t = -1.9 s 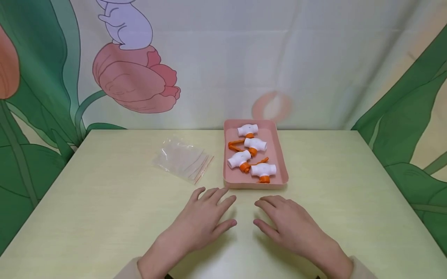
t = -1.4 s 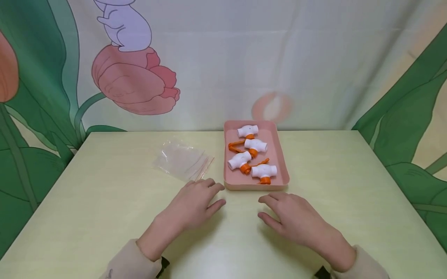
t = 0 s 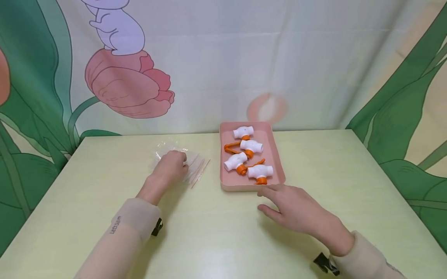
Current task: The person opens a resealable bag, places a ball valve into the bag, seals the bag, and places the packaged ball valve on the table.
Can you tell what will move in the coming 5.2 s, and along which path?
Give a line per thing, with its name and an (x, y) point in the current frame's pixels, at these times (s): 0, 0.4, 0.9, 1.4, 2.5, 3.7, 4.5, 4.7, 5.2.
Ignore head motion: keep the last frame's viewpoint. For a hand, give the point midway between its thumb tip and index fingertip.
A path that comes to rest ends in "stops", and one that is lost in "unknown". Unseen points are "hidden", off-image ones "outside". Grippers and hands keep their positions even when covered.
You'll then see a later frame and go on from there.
clear resealable plastic bag: (182, 162) (182, 163) (183, 162) (184, 163) (213, 156) (219, 151) (220, 164) (221, 170) (226, 167)
left hand: (183, 164) (183, 161) (185, 159) (190, 157) (213, 159) (231, 167) (233, 176) (236, 174) (236, 169)
right hand: (249, 196) (246, 195) (244, 194) (241, 193) (229, 174) (235, 162) (241, 166) (242, 167) (243, 162)

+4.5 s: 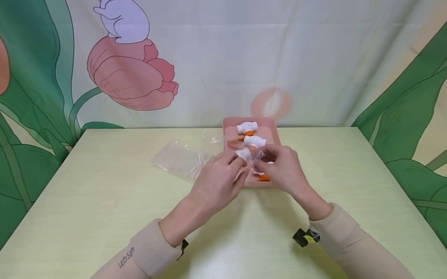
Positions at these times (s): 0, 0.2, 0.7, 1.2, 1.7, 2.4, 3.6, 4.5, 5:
clear resealable plastic bag: (227, 153) (227, 158) (232, 158) (232, 159) (233, 163) (232, 163) (228, 170) (230, 163) (232, 164)
left hand: (239, 166) (242, 164) (241, 159) (240, 159) (238, 162) (238, 162) (233, 167) (227, 162) (226, 165)

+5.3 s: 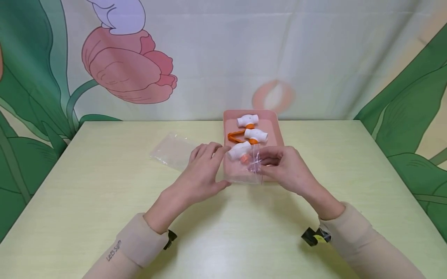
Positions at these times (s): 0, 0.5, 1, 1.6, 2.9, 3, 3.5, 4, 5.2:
white ball valve with orange handle: (264, 162) (264, 162) (264, 162) (264, 162) (264, 163) (264, 164) (261, 157) (260, 153) (260, 151)
left hand: (224, 163) (233, 166) (232, 165) (227, 164) stops
right hand: (245, 159) (241, 162) (242, 158) (256, 151) (257, 158) (258, 159) (258, 153) (256, 148) (256, 146)

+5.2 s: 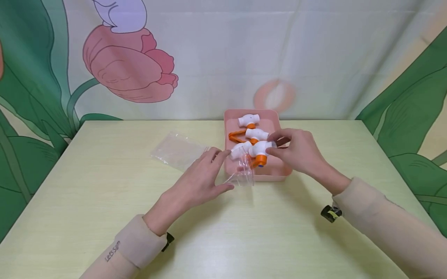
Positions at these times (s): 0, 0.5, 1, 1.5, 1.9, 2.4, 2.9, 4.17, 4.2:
clear resealable plastic bag: (227, 167) (220, 164) (217, 164) (223, 165) (224, 164) (221, 164) (223, 165) (233, 173) (233, 173)
white ball valve with orange handle: (261, 150) (269, 141) (270, 144) (261, 151) (257, 154) (255, 155) (252, 157) (241, 169) (241, 169)
left hand: (226, 166) (219, 164) (217, 164) (224, 165) (226, 165) (224, 164) (226, 165) (239, 168) (239, 168)
right hand: (258, 146) (267, 138) (268, 139) (261, 146) (258, 150) (257, 152) (253, 152) (240, 162) (240, 162)

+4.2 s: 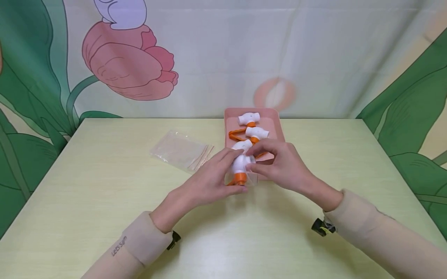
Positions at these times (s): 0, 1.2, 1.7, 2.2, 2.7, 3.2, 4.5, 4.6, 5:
clear resealable plastic bag: (233, 171) (235, 176) (234, 175) (234, 174) (233, 171) (236, 171) (247, 165) stops
left hand: (238, 167) (242, 165) (241, 163) (238, 161) (234, 157) (238, 156) (228, 139) stops
right hand: (240, 160) (239, 160) (242, 154) (242, 160) (241, 166) (243, 162) (256, 143) stops

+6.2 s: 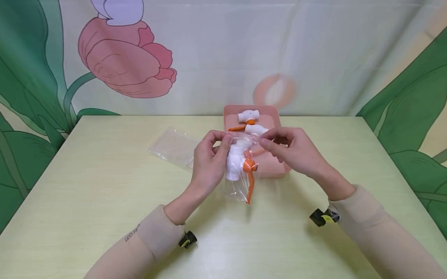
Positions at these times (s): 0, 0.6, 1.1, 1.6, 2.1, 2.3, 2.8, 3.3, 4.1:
clear resealable plastic bag: (241, 166) (246, 164) (253, 162) (248, 166) (247, 167) (249, 167) (252, 165) (249, 167) (250, 168)
white ball valve with orange handle: (237, 164) (244, 164) (250, 164) (244, 165) (244, 166) (246, 166) stops
left hand: (226, 138) (229, 140) (237, 144) (236, 145) (237, 145) (238, 145) (240, 147) stops
right hand: (252, 143) (252, 146) (252, 145) (251, 147) (248, 147) (248, 147) (250, 147) (246, 150) (247, 152)

